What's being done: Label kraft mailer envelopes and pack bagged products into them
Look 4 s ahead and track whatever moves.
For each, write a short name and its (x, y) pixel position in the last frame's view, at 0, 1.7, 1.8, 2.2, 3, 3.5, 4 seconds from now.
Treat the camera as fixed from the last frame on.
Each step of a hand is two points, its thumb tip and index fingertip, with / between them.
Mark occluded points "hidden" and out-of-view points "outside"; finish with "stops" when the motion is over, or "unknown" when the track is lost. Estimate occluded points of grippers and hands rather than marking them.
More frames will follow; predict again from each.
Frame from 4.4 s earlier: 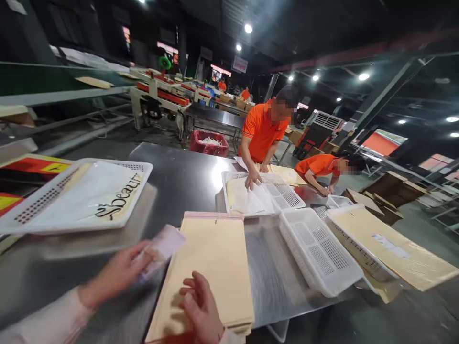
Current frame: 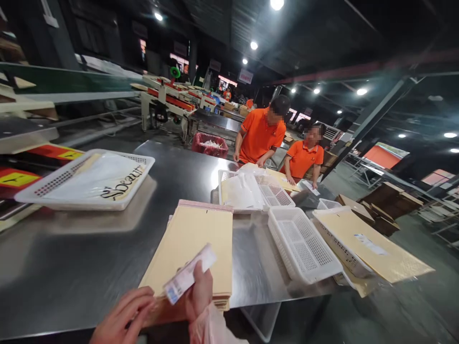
strip of white shipping labels: (190, 273) hidden hidden (120, 289) outside outside outside
left hand: (151, 308)/(154, 303) outside (35, 209)/(49, 196) (109, 273)/(122, 269) outside outside outside

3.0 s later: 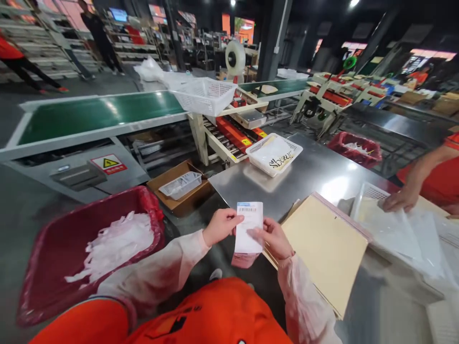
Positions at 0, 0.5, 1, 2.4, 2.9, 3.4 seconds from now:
strip of white shipping labels: (248, 232) (235, 241) (228, 208) (228, 263) (242, 273) (272, 290)
left hand: (246, 217)/(239, 225) (229, 207)/(219, 207) (224, 204)/(227, 206) (225, 237)/(226, 238) (239, 243)/(240, 245) (269, 260)/(269, 260)
right hand: (253, 229)/(251, 222) (238, 235)/(243, 235) (237, 239)/(241, 227) (229, 239)/(231, 248) (244, 247)/(245, 256) (272, 262)/(271, 255)

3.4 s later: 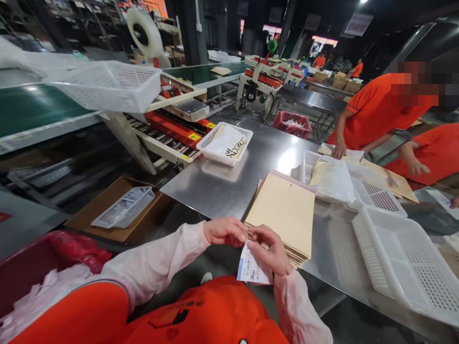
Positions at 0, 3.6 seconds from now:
strip of white shipping labels: (254, 265) (226, 203)
left hand: (245, 241)/(246, 241) (221, 167)/(225, 167)
right hand: (248, 243)/(246, 236) (238, 235)/(230, 227)

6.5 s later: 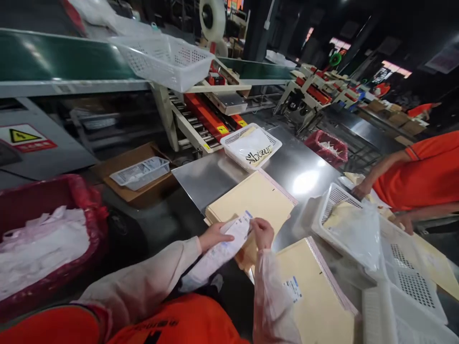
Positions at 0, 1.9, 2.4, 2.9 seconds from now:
strip of white shipping labels: (215, 253) (229, 237) (180, 264) hidden
left hand: (235, 239)/(233, 234) (231, 227)/(219, 236) (187, 242)/(191, 256) unknown
right hand: (252, 218)/(251, 220) (246, 219)/(245, 221) (266, 211)/(284, 216) unknown

